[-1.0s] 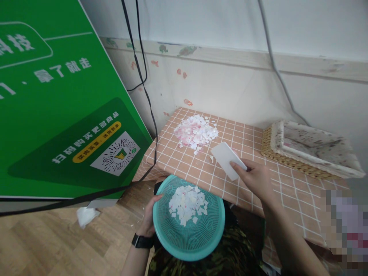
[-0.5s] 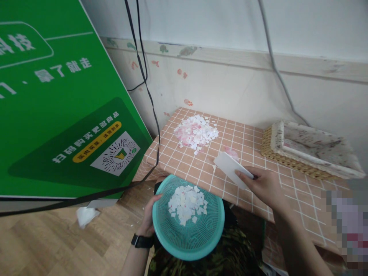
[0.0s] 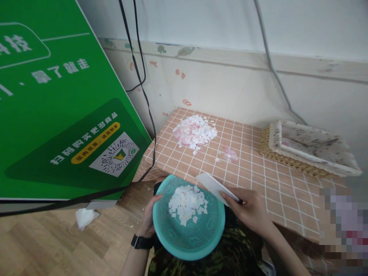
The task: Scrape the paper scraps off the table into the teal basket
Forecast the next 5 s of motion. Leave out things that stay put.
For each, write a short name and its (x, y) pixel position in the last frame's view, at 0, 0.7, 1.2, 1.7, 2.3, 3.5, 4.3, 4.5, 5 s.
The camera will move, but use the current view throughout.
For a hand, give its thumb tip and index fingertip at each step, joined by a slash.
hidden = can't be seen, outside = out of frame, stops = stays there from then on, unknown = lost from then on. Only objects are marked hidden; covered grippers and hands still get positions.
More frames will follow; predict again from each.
teal plastic basket: (189, 218) (185, 216) (184, 216) (184, 216) (184, 215) (180, 212) stops
white plastic scraper card: (217, 189) (207, 159) (211, 157) (209, 155) (209, 154) (206, 166) (208, 163) (207, 164) (210, 168)
left hand: (164, 196)/(169, 196) (159, 195)/(162, 197) (159, 195)/(163, 196) (159, 195)/(162, 197) (159, 195)/(163, 196) (155, 195)/(157, 197) stops
right hand: (227, 194)/(222, 193) (214, 159)/(211, 163) (217, 156)/(217, 161) (215, 154)/(214, 160) (214, 154)/(215, 159) (211, 166)/(213, 172) (214, 164)/(213, 167) (212, 165)/(213, 170) (215, 168)/(215, 171)

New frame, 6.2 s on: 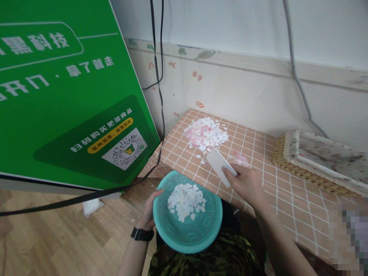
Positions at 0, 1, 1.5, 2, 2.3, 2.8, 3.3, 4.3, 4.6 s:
white plastic scraper card: (221, 167) (214, 168) (205, 166) (197, 185) (235, 159) (250, 167) (250, 169) (254, 170) (250, 169)
right hand: (227, 169)/(225, 172) (218, 171)/(216, 174) (211, 168)/(208, 171) (208, 189)/(199, 185) (243, 162)/(240, 160) (259, 168)/(256, 167) (262, 172)/(257, 165) (265, 170)/(260, 164) (261, 170)/(255, 165)

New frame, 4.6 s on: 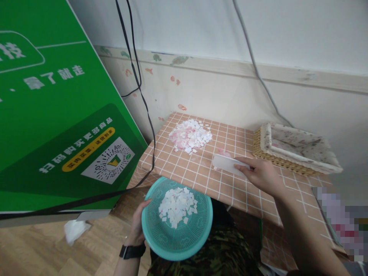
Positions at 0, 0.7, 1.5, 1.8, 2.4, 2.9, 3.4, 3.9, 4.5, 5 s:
white plastic scraper card: (231, 165) (238, 168) (238, 169) (238, 170) (235, 170) (236, 172) (239, 171) (240, 169) (237, 166) (241, 164)
right hand: (240, 165)/(235, 160) (247, 167)/(241, 162) unknown

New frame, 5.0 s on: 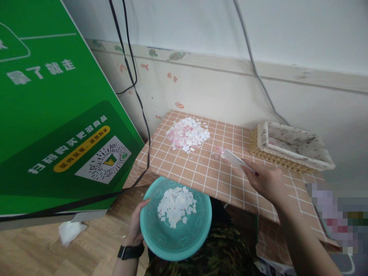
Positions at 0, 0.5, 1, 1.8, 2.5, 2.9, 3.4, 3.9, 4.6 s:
white plastic scraper card: (238, 162) (241, 160) (240, 158) (234, 166) (224, 167) (224, 166) (223, 165) (225, 177) (224, 180)
right hand: (246, 167)/(243, 160) (250, 164)/(247, 157) (248, 161)/(246, 154) (242, 170)/(239, 162) (235, 170)/(230, 163) (235, 169)/(230, 163) (232, 166)/(228, 161) (215, 155)/(218, 161) (206, 158)/(205, 159)

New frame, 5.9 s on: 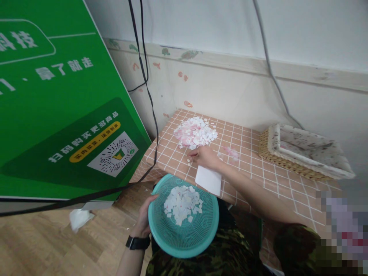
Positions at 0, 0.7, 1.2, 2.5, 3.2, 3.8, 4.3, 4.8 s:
white plastic scraper card: (208, 179) (219, 182) (226, 151) (205, 147) (199, 148) (209, 146) (207, 145) (204, 149)
right hand: (192, 158)/(188, 159) (230, 168)/(225, 164) (238, 148)/(234, 148) (217, 148)/(209, 147) (209, 145)/(198, 146) (220, 142)/(209, 144) (219, 142)/(208, 145) (216, 144)/(207, 148)

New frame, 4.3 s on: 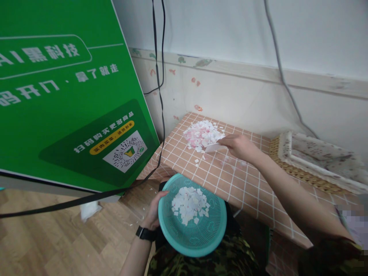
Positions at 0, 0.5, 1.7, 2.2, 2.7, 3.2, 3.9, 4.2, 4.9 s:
white plastic scraper card: (216, 147) (213, 151) (216, 153) (214, 154) (217, 158) (218, 150) (213, 155) (223, 159) (230, 171)
right hand: (228, 145)/(216, 146) (225, 147)/(216, 149) (229, 151)/(220, 152) (225, 151)/(216, 153) (230, 156)/(222, 158) (229, 149)/(224, 150) (225, 152)/(218, 156) (236, 157)/(227, 161) (237, 165)/(233, 165)

